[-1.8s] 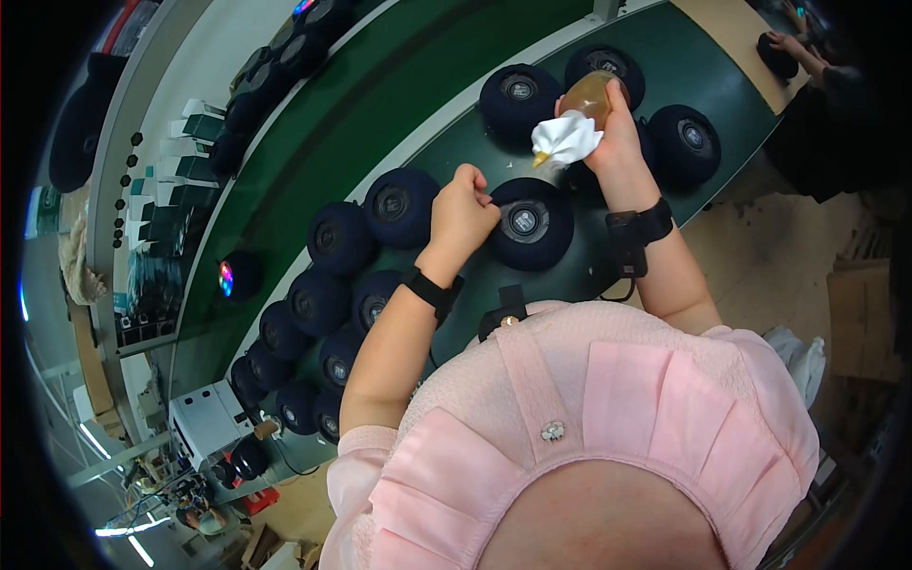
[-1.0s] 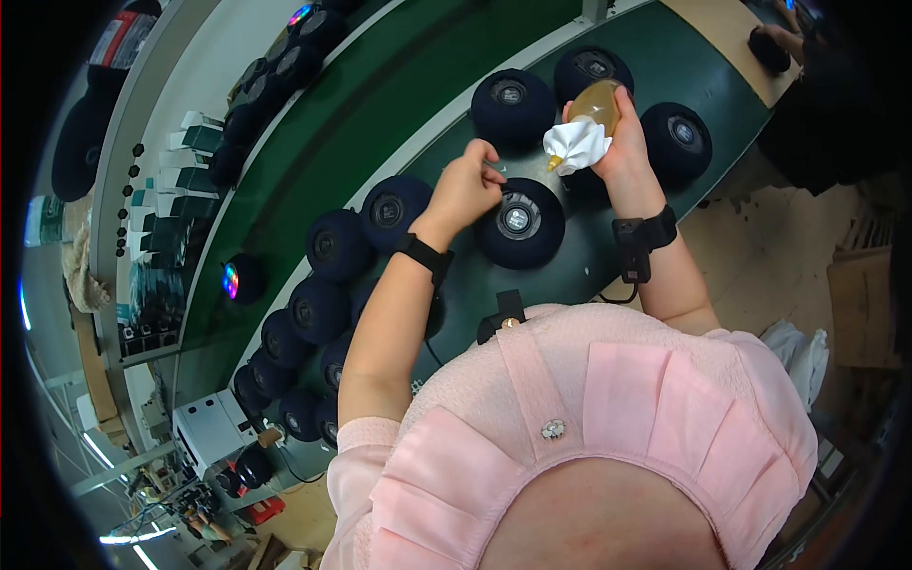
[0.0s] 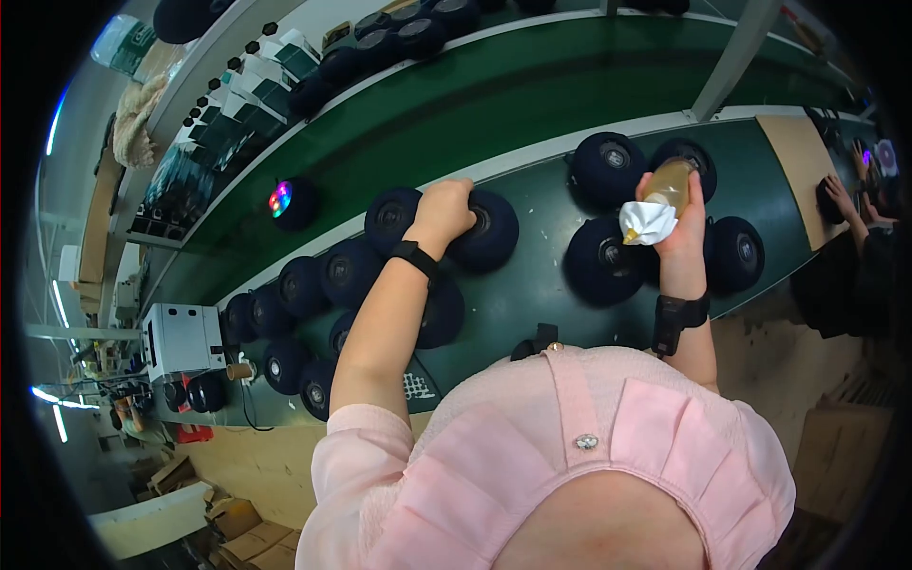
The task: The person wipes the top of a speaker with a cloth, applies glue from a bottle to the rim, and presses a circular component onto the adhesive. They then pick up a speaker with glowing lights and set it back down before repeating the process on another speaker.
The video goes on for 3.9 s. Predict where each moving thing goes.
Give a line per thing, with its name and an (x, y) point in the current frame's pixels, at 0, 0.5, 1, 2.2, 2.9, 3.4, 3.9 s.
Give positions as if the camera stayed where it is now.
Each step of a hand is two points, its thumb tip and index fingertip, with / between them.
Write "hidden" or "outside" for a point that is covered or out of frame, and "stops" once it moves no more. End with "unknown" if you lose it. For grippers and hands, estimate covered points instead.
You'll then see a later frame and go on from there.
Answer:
glue bottle with white cloth: (661, 198) (614, 202) (592, 193) (534, 156) (551, 187) (573, 206) (604, 192)
round navy fabric speaker: (480, 231) (512, 248) (513, 248) (525, 246) stops
left hand: (466, 211)/(467, 192) (499, 233)/(488, 211) (493, 227)/(494, 216) (487, 225)/(479, 201) (489, 225)/(480, 203) (487, 226)/(478, 203) (495, 239)/(484, 219)
right hand: (695, 172)/(667, 168) (642, 166)/(621, 171) (621, 158)/(602, 164) (529, 138)/(551, 120) (540, 201)/(573, 154) (569, 211)/(605, 179) (631, 181)/(615, 177)

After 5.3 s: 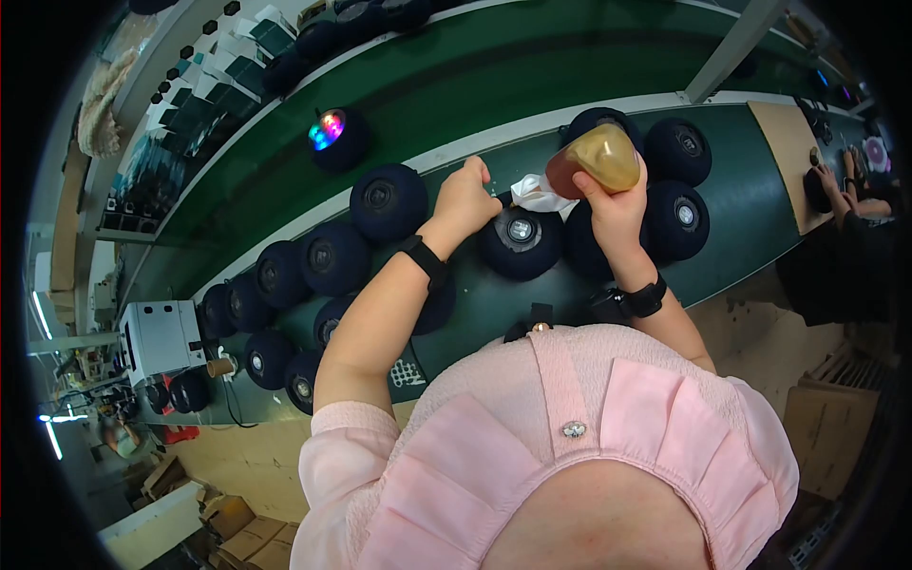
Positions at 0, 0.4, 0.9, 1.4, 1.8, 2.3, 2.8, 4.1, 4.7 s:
glue bottle with white cloth: (581, 168) (585, 188) (616, 174) (612, 160) (567, 134) (544, 133) (547, 143) (621, 141) (595, 143)
round navy fabric speaker: (520, 237) (517, 237) (502, 206) (500, 191) (502, 200) (501, 202) (502, 199) (500, 204) (504, 224)
left hand: (491, 204)/(482, 182) (489, 206)/(480, 184) (476, 212)/(462, 194) (472, 173)/(466, 153) (461, 177)/(450, 156) (460, 177)/(449, 158) (461, 179)/(448, 159) (485, 175)/(478, 153) (476, 185)/(469, 158)
right hand: (576, 176)/(613, 142) (575, 200)/(620, 162) (645, 168)/(627, 161) (639, 152)/(628, 144) (568, 128)/(587, 111) (538, 137)/(574, 111) (534, 151)/(575, 121) (640, 136)/(641, 130) (603, 137)/(616, 122)

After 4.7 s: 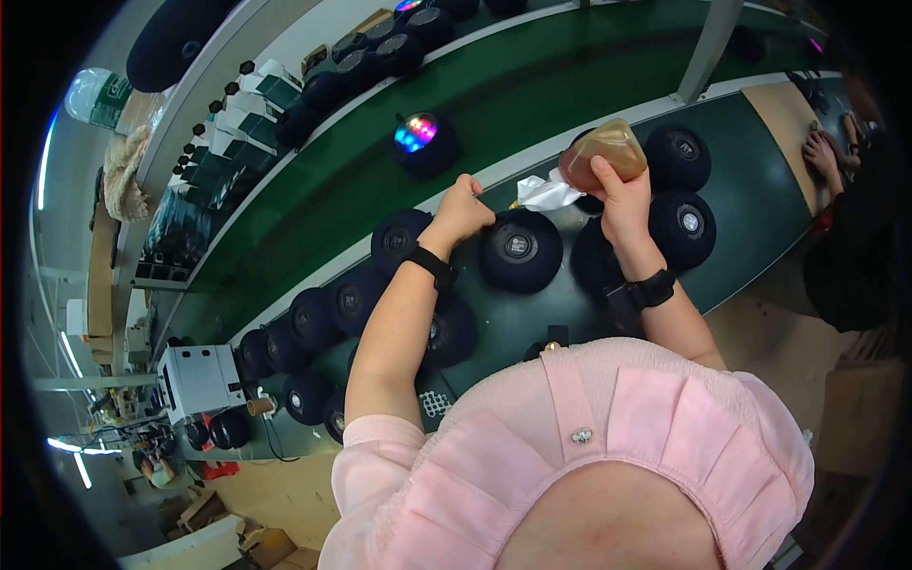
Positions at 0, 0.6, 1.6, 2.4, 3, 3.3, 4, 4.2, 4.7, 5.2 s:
glue bottle with white cloth: (590, 164) (567, 176) (636, 169) (669, 177) (666, 182) (710, 191) (748, 239) (736, 276) (762, 252) (757, 230)
round navy fabric speaker: (520, 251) (523, 254) (538, 268) (539, 269) (539, 269) (543, 272) (588, 233) (614, 218) (695, 174) (700, 179)
round speaker with colorful lights: (425, 144) (425, 144) (425, 144) (461, 116) (502, 172) stops
left hand: (490, 217)/(479, 192) (488, 220)/(478, 198) (503, 251)/(510, 234) (456, 115)/(448, 128) (453, 160)/(439, 153) (536, 308)/(503, 263) (616, 278)/(542, 224) (642, 263)/(575, 210) (694, 215)/(667, 160) (506, 291)/(496, 269)
right hand: (596, 157)/(607, 140) (560, 181)/(588, 149) (658, 160)/(650, 151) (691, 169)/(686, 160) (691, 173)/(673, 160) (739, 188)/(723, 175) (775, 240)/(759, 227) (762, 273)/(747, 260) (785, 263)/(770, 244) (784, 240)/(765, 219)

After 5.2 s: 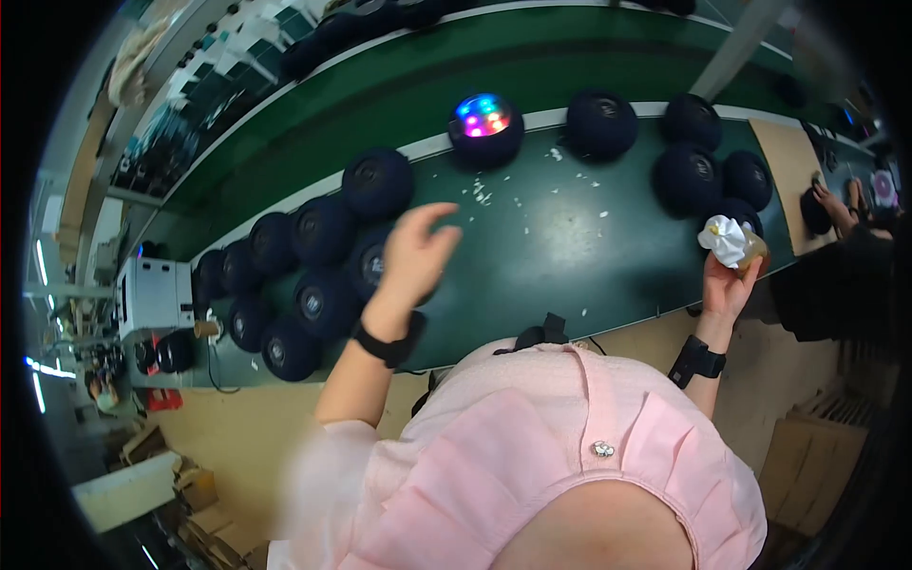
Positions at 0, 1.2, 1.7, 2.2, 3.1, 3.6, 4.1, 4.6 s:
glue bottle with white cloth: (734, 244) (553, 169) (517, 152) (517, 158) (590, 185) (576, 187) (578, 186) (606, 191)
round navy fabric speaker: (385, 265) (491, 241) (491, 244) (491, 244) (509, 263) (509, 264) (512, 248) (526, 244)
left hand: (458, 236)/(453, 212) (457, 223)/(457, 209) (451, 221)/(445, 207) (454, 222)/(448, 210) (490, 232)/(495, 217) (484, 230)/(488, 209) (472, 228)/(470, 210) (503, 230)/(495, 203)
right hand: (761, 260)/(745, 236) (560, 160)/(569, 145) (511, 154)/(539, 124) (507, 169)/(541, 127) (604, 171)/(604, 164) (574, 189)/(603, 164) (580, 189)/(602, 165) (635, 184)/(617, 181)

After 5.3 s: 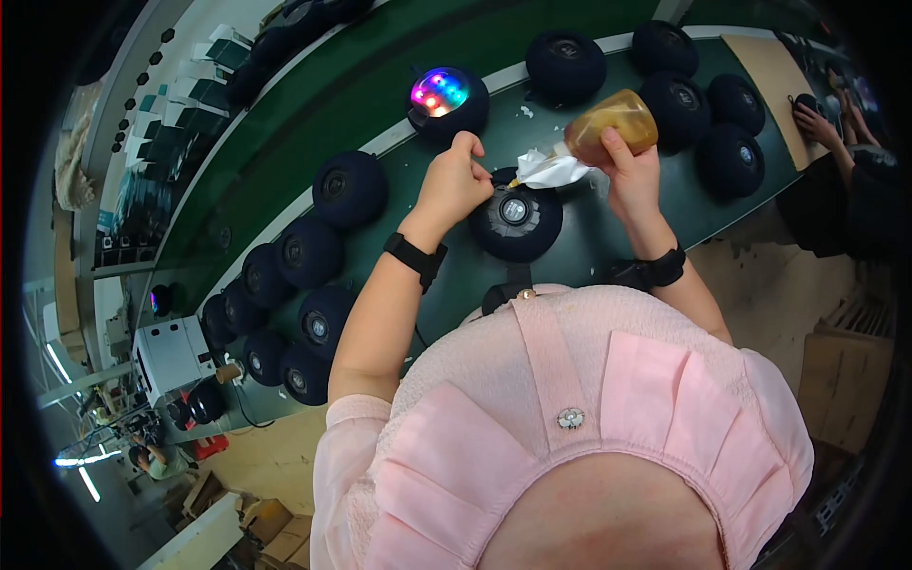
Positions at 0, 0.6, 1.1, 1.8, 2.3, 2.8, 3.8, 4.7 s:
glue bottle with white cloth: (597, 137) (557, 147) (588, 141) (609, 141) (589, 146) (564, 167) (590, 167) (651, 126)
round navy fabric speaker: (516, 217) (516, 217) (517, 214) (519, 220) (509, 235) (514, 234) (521, 229) (605, 177)
round navy fabric speaker: (349, 190) (349, 190) (349, 190) (349, 190) (349, 190) (349, 190) (349, 190) (374, 196)
left hand: (484, 181)/(477, 156) (485, 182)/(475, 161) (485, 189)/(475, 168) (522, 193)/(534, 178) (475, 202)/(476, 177) (477, 206)/(469, 182) (471, 241)/(473, 216) (372, 205)/(346, 193)
right hand: (607, 129)/(611, 112) (546, 162)/(591, 110) (599, 131)/(604, 122) (639, 127)/(617, 124) (595, 140)/(603, 120) (556, 183)/(597, 131) (612, 154)/(595, 152) (695, 111)/(651, 91)

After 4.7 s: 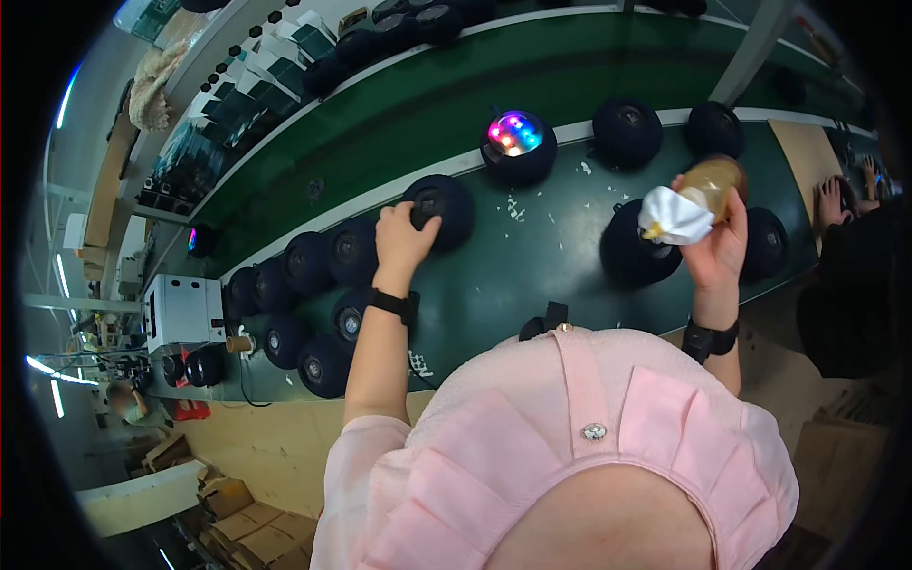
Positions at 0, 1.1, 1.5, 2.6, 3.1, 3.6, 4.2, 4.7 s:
glue bottle with white cloth: (695, 199) (565, 167) (551, 167) (531, 166) (555, 175) (563, 177) (579, 165) (585, 149)
round navy fabric speaker: (436, 214) (516, 234) (529, 240) (536, 233) stops
left hand: (435, 221)/(412, 204) (496, 278)/(486, 264) (507, 279)/(498, 266) (515, 269)/(505, 263) (516, 269)/(508, 263) (521, 267)/(514, 261) (517, 227)/(509, 217) (501, 209)/(496, 195)
right hand: (734, 191)/(700, 168) (589, 125)/(565, 130) (561, 121)/(551, 126) (519, 147)/(532, 132) (548, 154)/(559, 140) (580, 143)/(575, 141) (614, 134)/(584, 138) (600, 119)/(600, 118)

